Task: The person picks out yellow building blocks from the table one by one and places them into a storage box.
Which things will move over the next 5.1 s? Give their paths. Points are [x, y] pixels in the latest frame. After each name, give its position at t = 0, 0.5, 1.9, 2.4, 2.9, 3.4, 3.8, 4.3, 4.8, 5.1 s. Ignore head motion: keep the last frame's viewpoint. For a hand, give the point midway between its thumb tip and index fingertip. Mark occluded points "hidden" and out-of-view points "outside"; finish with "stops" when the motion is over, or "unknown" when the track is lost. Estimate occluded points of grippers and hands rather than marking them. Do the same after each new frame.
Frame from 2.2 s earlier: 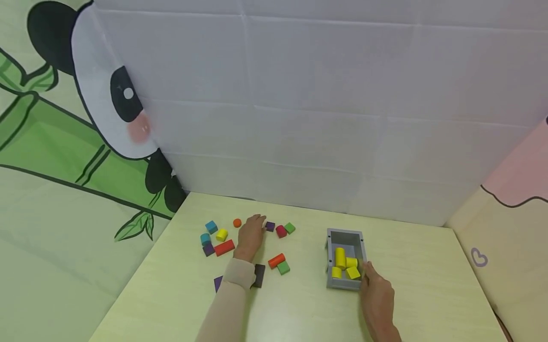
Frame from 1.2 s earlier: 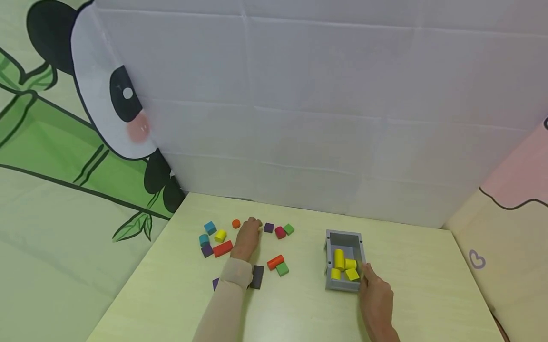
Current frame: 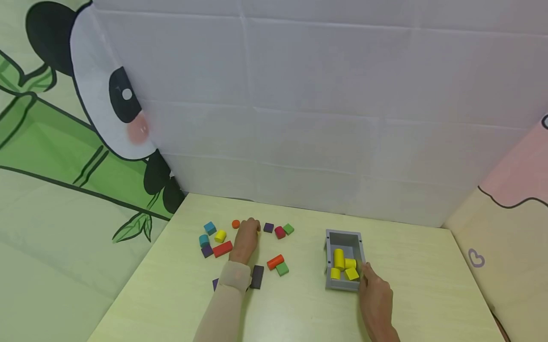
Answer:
left hand: [250, 230] [256, 226] [293, 231] [305, 233] [313, 237] [324, 241] [330, 242] [334, 244] [339, 249] [341, 250]

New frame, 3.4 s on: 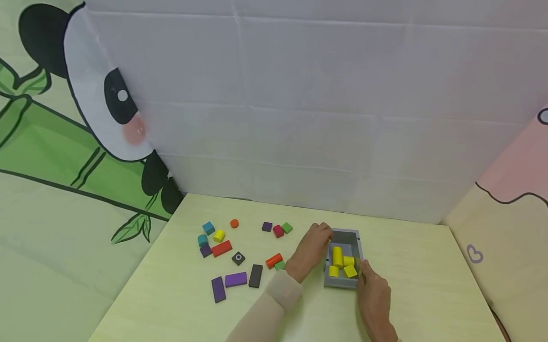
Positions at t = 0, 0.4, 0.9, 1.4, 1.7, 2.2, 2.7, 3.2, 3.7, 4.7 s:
left hand: [322, 239] [328, 240] [332, 242] [337, 247] [339, 248] [340, 251] [342, 252] stops

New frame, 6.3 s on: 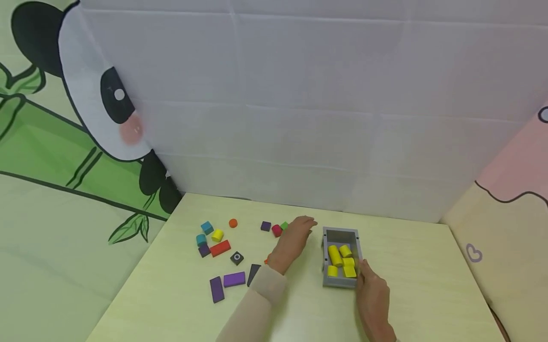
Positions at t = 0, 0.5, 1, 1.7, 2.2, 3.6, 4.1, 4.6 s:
small yellow cube block: [218, 236] [218, 236] [218, 236] [219, 236] [219, 236] [221, 234] [229, 231] [236, 229]
left hand: [305, 227] [278, 223] [244, 223] [222, 229] [214, 234] [214, 232] [223, 231] [231, 228]

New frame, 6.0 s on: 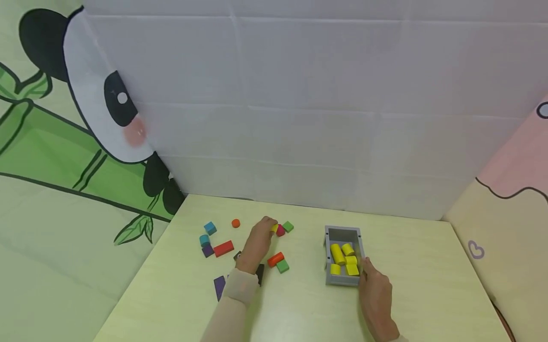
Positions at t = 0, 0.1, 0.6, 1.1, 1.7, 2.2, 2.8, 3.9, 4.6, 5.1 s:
small yellow cube block: [274, 228] [277, 228] [290, 228] [299, 228] [311, 229] [323, 230] [333, 232] [342, 238] hidden hidden
left hand: [269, 228] [271, 229] [284, 228] [293, 228] [305, 229] [316, 230] [326, 232] [334, 239] stops

